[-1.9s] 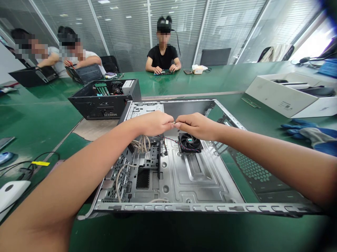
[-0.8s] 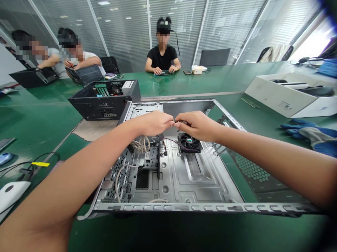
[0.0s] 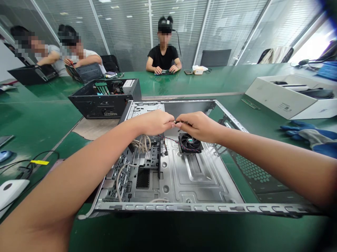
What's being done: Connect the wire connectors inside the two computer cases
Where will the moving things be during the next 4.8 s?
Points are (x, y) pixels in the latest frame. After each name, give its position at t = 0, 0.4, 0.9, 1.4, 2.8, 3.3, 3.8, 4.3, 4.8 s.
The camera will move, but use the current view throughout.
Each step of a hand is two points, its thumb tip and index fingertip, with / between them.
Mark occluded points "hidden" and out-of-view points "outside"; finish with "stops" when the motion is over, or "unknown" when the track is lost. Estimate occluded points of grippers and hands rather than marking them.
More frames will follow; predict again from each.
right hand: (177, 125)/(178, 129) (177, 126)/(178, 129) (177, 126)/(177, 128) (177, 125)/(179, 130) (177, 126)/(176, 128) (176, 127)/(176, 128) (176, 126)/(177, 130) (177, 123)/(186, 130) (178, 120)/(187, 130)

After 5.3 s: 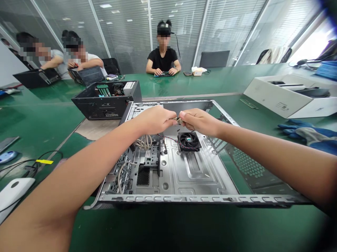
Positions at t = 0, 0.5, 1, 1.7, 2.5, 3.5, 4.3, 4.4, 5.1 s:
grey cable bundle with wire connectors: (178, 118) (178, 118) (179, 118) (178, 120) (174, 127) (171, 132) (173, 126) (173, 125) (170, 128)
left hand: (176, 122)/(169, 125) (177, 122)/(170, 125) (177, 122)/(169, 125) (177, 124)/(170, 129) (170, 132)/(168, 138) (170, 137)/(164, 135) (174, 132)/(165, 131) (173, 131)/(166, 133) (170, 136)/(164, 134)
right hand: (177, 113)/(186, 125) (178, 112)/(184, 126) (174, 109)/(183, 124) (178, 111)/(183, 126) (176, 124)/(180, 135) (173, 135)/(178, 137) (173, 130)/(171, 127) (172, 129)/(173, 128) (171, 131)/(171, 132)

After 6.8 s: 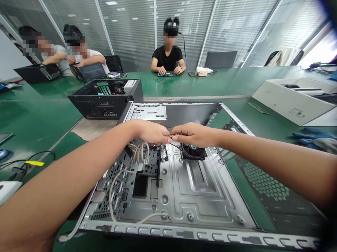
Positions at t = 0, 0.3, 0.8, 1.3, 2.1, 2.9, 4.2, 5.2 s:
right hand: (172, 139)/(174, 142) (172, 141)/(177, 145) (172, 139)/(182, 143) (172, 139)/(181, 142) (172, 139)/(181, 142) (172, 139)/(182, 142) (171, 139)/(182, 140) (175, 142)/(174, 138)

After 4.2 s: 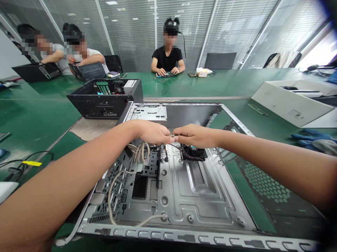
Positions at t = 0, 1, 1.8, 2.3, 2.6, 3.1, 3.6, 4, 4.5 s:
right hand: (171, 140)/(183, 141) (175, 143)/(174, 139) (174, 140)/(172, 138) (175, 142)/(170, 136) (174, 142)/(173, 142) (174, 141)/(170, 137) (174, 140)/(175, 143) stops

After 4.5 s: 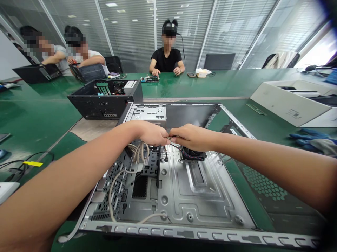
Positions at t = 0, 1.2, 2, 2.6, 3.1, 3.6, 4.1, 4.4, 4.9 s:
left hand: (170, 145)/(160, 148) (170, 144)/(161, 148) (170, 144)/(161, 148) (170, 144)/(163, 147) (170, 145)/(164, 147) (170, 145)/(164, 146) stops

